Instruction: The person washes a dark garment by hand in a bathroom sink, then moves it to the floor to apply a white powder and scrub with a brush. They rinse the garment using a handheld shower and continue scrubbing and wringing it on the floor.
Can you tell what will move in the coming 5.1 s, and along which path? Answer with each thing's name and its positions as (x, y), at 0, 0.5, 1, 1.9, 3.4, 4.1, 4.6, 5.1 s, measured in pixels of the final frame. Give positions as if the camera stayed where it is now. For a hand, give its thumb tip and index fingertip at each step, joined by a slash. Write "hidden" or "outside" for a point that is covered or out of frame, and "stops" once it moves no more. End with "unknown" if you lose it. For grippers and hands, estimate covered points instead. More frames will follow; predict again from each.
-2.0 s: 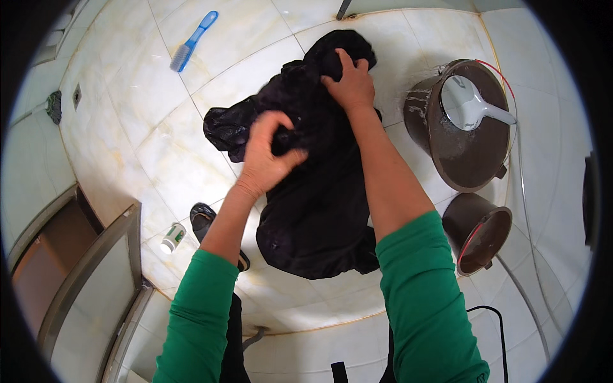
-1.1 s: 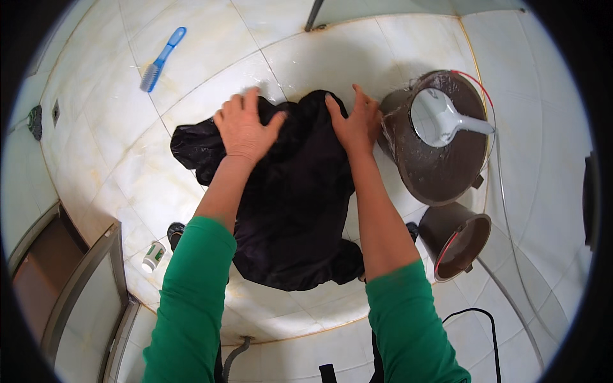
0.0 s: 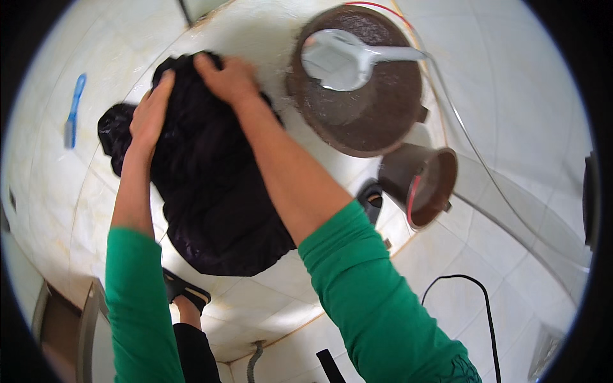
dark garment: (206, 168) (211, 170) (216, 158) (226, 155) (222, 191) (221, 179) (214, 199) (179, 243)
left hand: (168, 79)/(156, 89) (206, 118)/(196, 116) (195, 66)/(183, 79) (215, 52)/(199, 51) (224, 166)/(212, 161) (176, 144)/(131, 136) (190, 233)/(180, 235) (151, 256)/(155, 219)
right hand: (198, 62)/(217, 63) (217, 106)/(228, 108) (219, 59)/(226, 65) (242, 39)/(253, 43) (233, 160)/(242, 166) (237, 94)/(261, 79) (300, 218)/(281, 214) (210, 293)/(166, 185)

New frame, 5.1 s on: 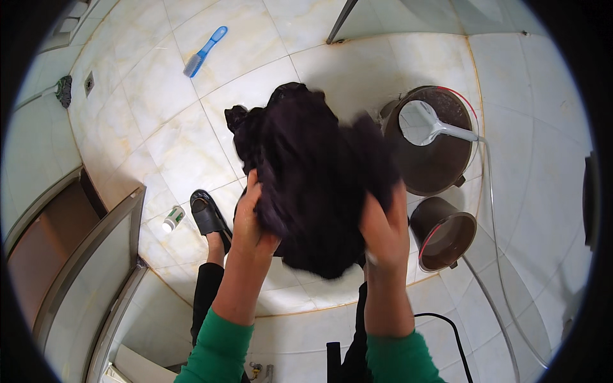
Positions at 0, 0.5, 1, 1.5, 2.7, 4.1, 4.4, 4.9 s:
dark garment: (306, 182) (301, 151) (302, 141) (305, 144) (303, 160) (300, 152) (302, 157) (295, 146)
left hand: (261, 184)/(270, 164) (259, 171)/(223, 162) (288, 226)/(284, 221) (348, 193)/(341, 157) (264, 203)/(260, 201) (253, 195)/(242, 203) (268, 193)/(260, 194) (273, 174)/(255, 170)
right hand: (349, 198)/(346, 153) (333, 214)/(362, 205) (316, 209)/(316, 200) (374, 206)/(380, 202) (352, 235)/(356, 228) (333, 188)/(350, 166) (285, 264)/(288, 244) (282, 127)/(319, 93)

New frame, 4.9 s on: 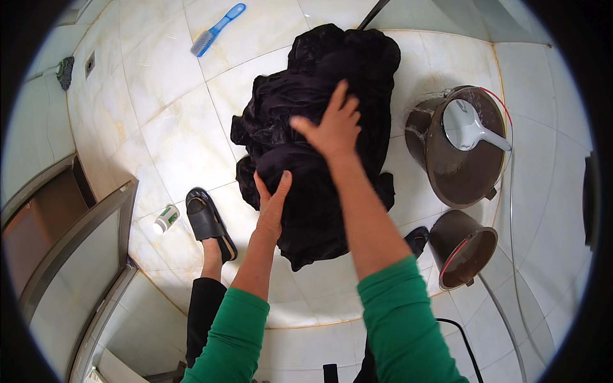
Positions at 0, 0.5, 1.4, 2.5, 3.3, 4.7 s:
left hand: (288, 173)/(264, 169) (254, 189)/(254, 172) (319, 60)/(292, 54) (358, 65)/(325, 47) (366, 74)/(352, 61) (344, 183)/(340, 143)
right hand: (300, 119)/(346, 84) (331, 247)/(343, 195) (339, 66)/(362, 61) (386, 56)/(387, 66) (374, 67)/(382, 77) (358, 141)/(373, 124)

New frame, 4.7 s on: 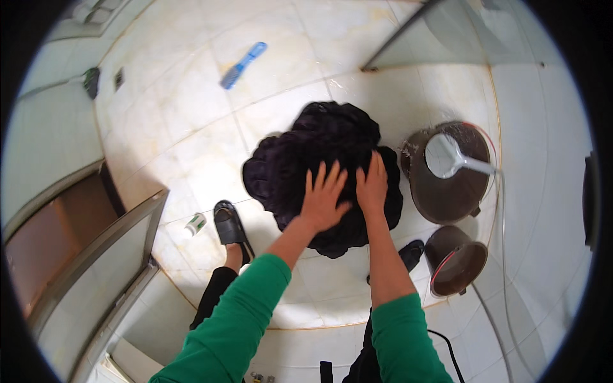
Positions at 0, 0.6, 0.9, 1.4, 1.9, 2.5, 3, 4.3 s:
dark garment: (321, 172) (333, 178) stops
left hand: (347, 202)/(344, 169) (217, 239)/(191, 212) (146, 224)/(138, 207) (98, 233)/(102, 231) (94, 263)/(100, 256) (95, 61)/(108, 56) (100, 40)/(111, 40) (145, 223)/(160, 225)
right hand: (360, 167)/(373, 152) (321, 216)/(323, 212) (287, 219)/(288, 216) (243, 265)/(246, 260) (390, 280)/(384, 271) (363, 305)/(360, 295) (235, 277)/(236, 264) (216, 294)/(218, 288)

